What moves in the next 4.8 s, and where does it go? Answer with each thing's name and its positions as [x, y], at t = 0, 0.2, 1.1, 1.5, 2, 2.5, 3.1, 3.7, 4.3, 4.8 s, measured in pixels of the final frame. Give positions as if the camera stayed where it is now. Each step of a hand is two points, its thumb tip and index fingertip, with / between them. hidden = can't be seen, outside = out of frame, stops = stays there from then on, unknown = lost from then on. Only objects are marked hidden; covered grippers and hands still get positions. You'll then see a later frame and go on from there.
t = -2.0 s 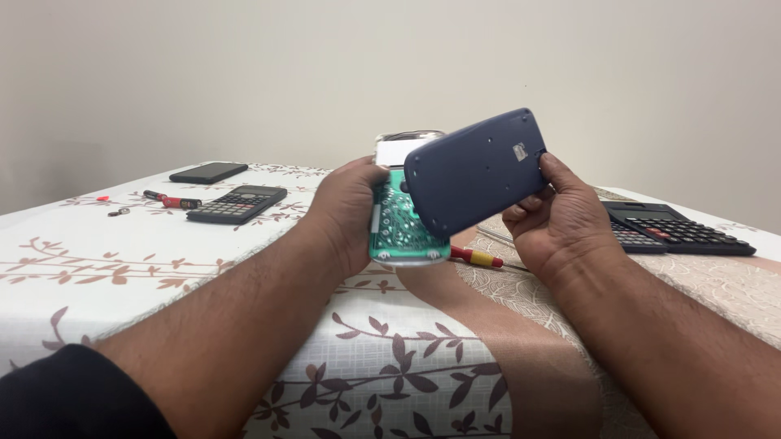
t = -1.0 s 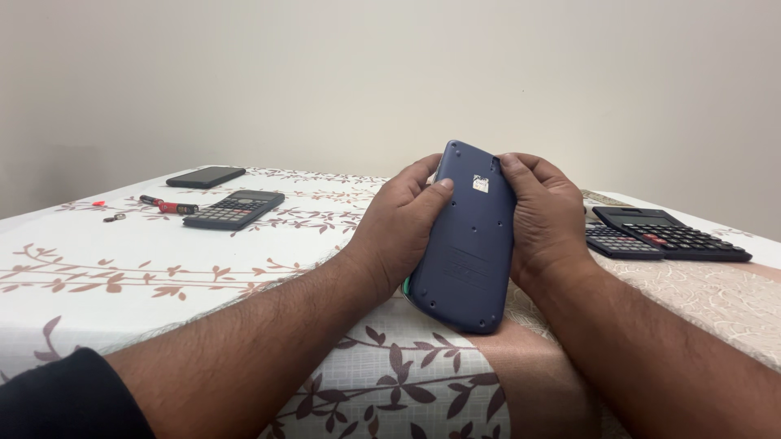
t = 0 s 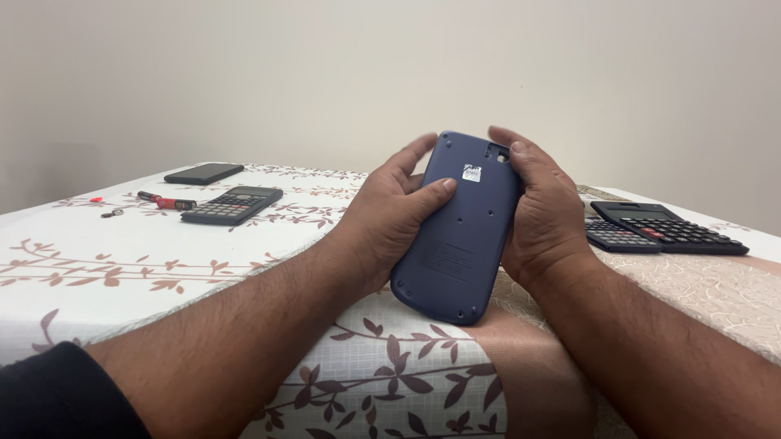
silver scientific calculator body: [456, 227] [464, 224] [427, 156] [412, 178] [426, 187] [435, 194] [441, 194] [408, 174] [383, 185] [392, 165]
blue calculator back cover: [458, 227] [464, 224] [427, 156] [412, 178] [426, 187] [435, 194] [441, 194] [408, 174] [403, 154] [399, 137]
left hand: [447, 182]/[427, 142] [444, 165]/[450, 173] [402, 147]/[408, 142] [383, 128]/[380, 104] [402, 133]/[418, 119] [428, 153]/[437, 139] [417, 150]/[430, 141] [416, 143]/[406, 154] [351, 146]/[359, 149] [410, 153]/[421, 173]
right hand: [525, 149]/[489, 139] [529, 148]/[506, 126] [461, 169]/[441, 167] [454, 179]/[434, 172] [462, 165]/[435, 154] [472, 156]/[448, 159] [480, 146]/[463, 150] [424, 203]/[423, 192] [452, 192]/[430, 205] [450, 185]/[442, 179]

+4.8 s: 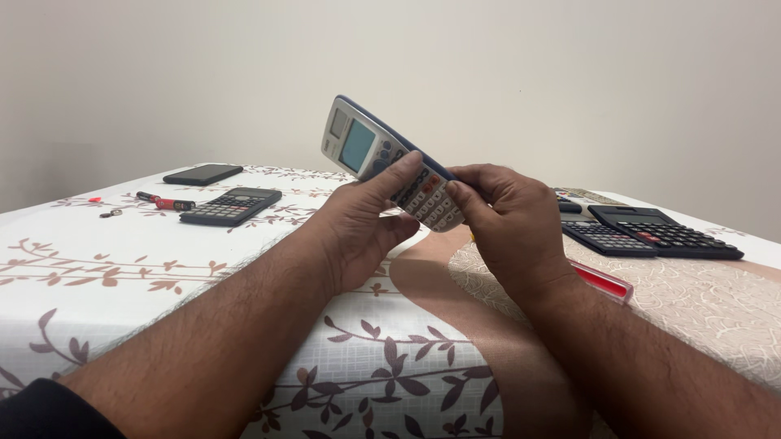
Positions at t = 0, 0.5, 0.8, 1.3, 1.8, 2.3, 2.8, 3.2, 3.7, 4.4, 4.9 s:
silver scientific calculator body: [393, 166] [362, 169] [300, 148] [299, 157] [319, 160] [334, 169] [357, 198] [432, 248] stops
blue calculator back cover: [400, 138] [362, 161] [300, 147] [299, 156] [319, 159] [334, 168] [357, 197] [432, 245] stops
red and yellow screwdriver: [472, 257] [472, 257] [472, 257] [472, 257] [472, 257] hidden hidden hidden hidden [502, 236] [478, 132]
left hand: [411, 155]/[422, 174] [352, 153]/[372, 164] [295, 143]/[295, 144] [282, 146]/[295, 148] [301, 149]/[320, 148] [317, 154]/[331, 160] [346, 178]/[348, 177] [422, 234]/[412, 211] [449, 211]/[434, 209] [396, 225]/[395, 224] [404, 233]/[402, 230]
right hand: [451, 186]/[443, 180] [443, 184]/[437, 167] [441, 227]/[435, 218] [389, 241]/[370, 236] [402, 245]/[403, 243] [396, 198]/[399, 199] [426, 175]/[422, 183] [458, 208]/[459, 211] [447, 195]/[446, 203] [521, 242]/[515, 242] [476, 148]/[519, 73]

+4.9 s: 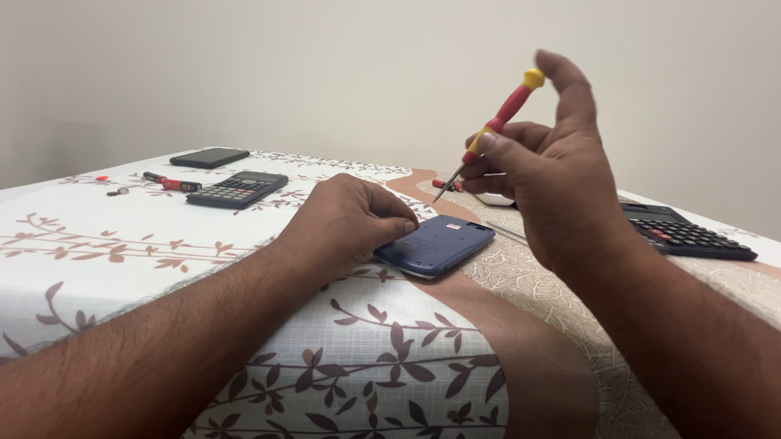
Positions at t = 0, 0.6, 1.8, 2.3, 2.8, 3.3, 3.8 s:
red and yellow screwdriver: [493, 127] [466, 148] [456, 150] [451, 160] [451, 174] stops
tiny screw: hidden [415, 219] [419, 224] [422, 244] [426, 258] stops
left hand: [412, 227]/[410, 223] [412, 230]/[410, 227] [420, 236]/[414, 234] [426, 251]/[415, 244] [406, 259]/[421, 257] stops
right hand: [489, 144]/[536, 68] [456, 162]/[498, 88] [456, 168]/[485, 80] [448, 177]/[463, 91] [450, 188]/[458, 106] [448, 193]/[458, 110] [443, 193]/[453, 109]

